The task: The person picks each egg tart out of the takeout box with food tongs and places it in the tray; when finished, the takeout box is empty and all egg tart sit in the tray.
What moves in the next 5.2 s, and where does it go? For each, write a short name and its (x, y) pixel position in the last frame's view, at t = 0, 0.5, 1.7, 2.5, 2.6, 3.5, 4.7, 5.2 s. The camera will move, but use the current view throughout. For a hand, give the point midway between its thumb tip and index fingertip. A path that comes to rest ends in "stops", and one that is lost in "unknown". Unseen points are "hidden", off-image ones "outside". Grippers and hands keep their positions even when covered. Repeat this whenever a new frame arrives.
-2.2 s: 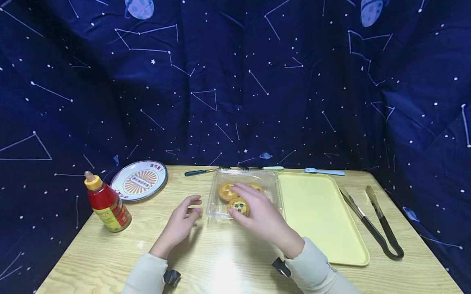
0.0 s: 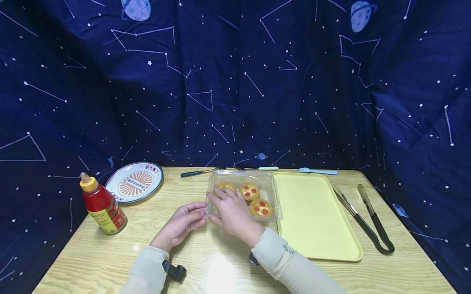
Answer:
right hand: (213, 204) (220, 202) (223, 202) (229, 202) (233, 201) (236, 203) (253, 203) (259, 202)

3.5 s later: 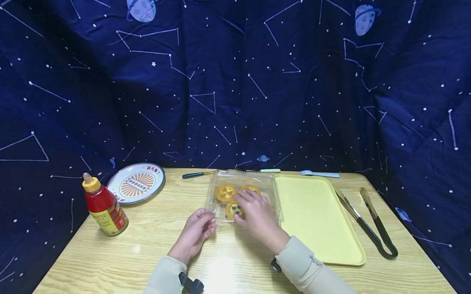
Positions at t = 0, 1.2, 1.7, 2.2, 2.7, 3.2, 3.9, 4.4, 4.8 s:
clear plastic hinged takeout box: (244, 198) (243, 197) (243, 197) (244, 196) (244, 196) (244, 197) (245, 196) (245, 191) (245, 187)
right hand: (238, 205) (255, 205) (262, 205) (267, 205) (271, 205) (274, 201) (275, 180) (280, 161) (285, 150)

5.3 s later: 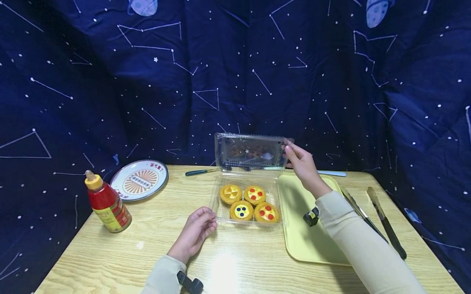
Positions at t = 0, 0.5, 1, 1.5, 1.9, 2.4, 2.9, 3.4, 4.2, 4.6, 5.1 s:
right hand: (290, 145) (289, 148) (286, 155) (286, 158) (289, 158) (295, 163) (304, 172) (321, 181) (356, 196) (366, 200) (374, 206)

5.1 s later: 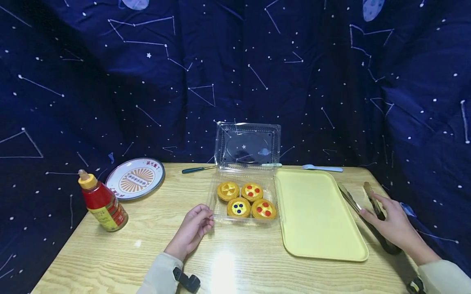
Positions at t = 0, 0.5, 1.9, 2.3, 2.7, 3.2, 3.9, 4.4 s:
metal food tongs with black handles: (371, 217) (371, 218) (367, 201) (354, 194) (339, 191) (320, 186) (295, 183) (279, 184)
right hand: (370, 201) (372, 205) (366, 194) (354, 188) (340, 185) (320, 181) (292, 177) (272, 182)

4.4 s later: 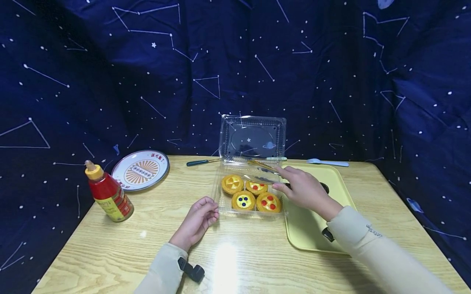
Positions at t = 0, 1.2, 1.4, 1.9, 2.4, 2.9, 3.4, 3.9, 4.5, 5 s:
metal food tongs with black handles: (285, 179) (267, 183) (266, 183) (265, 183) (263, 185) (264, 183) (272, 180) (298, 177) (327, 176) (333, 179)
egg tart with yellow fruit pieces: (233, 184) (233, 184) (233, 184) (233, 184) (233, 183) (233, 181) (237, 174) (260, 167) (289, 162) (298, 168)
right hand: (278, 176) (259, 181) (258, 182) (256, 183) (254, 184) (255, 182) (263, 178) (288, 174) (317, 171) (324, 174)

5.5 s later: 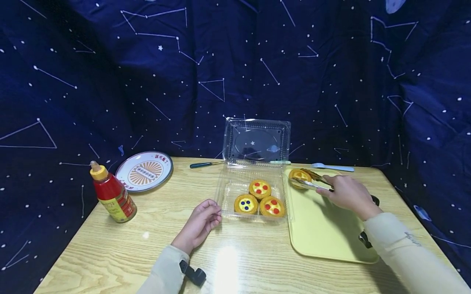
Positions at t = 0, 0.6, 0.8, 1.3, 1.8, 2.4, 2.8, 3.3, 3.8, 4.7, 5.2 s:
metal food tongs with black handles: (333, 188) (334, 186) (336, 186) (328, 186) (311, 190) (302, 192) (297, 191) (293, 191) (292, 191) (298, 189) (319, 188)
egg tart with red berries: (260, 189) (260, 189) (260, 189) (260, 189) (260, 189) (260, 189) (260, 189) (260, 189) (257, 188) (260, 181) (277, 176)
right hand: (323, 183) (324, 181) (325, 179) (316, 180) (299, 187) (291, 190) (288, 191) (286, 191) (285, 193) (288, 188) (307, 185)

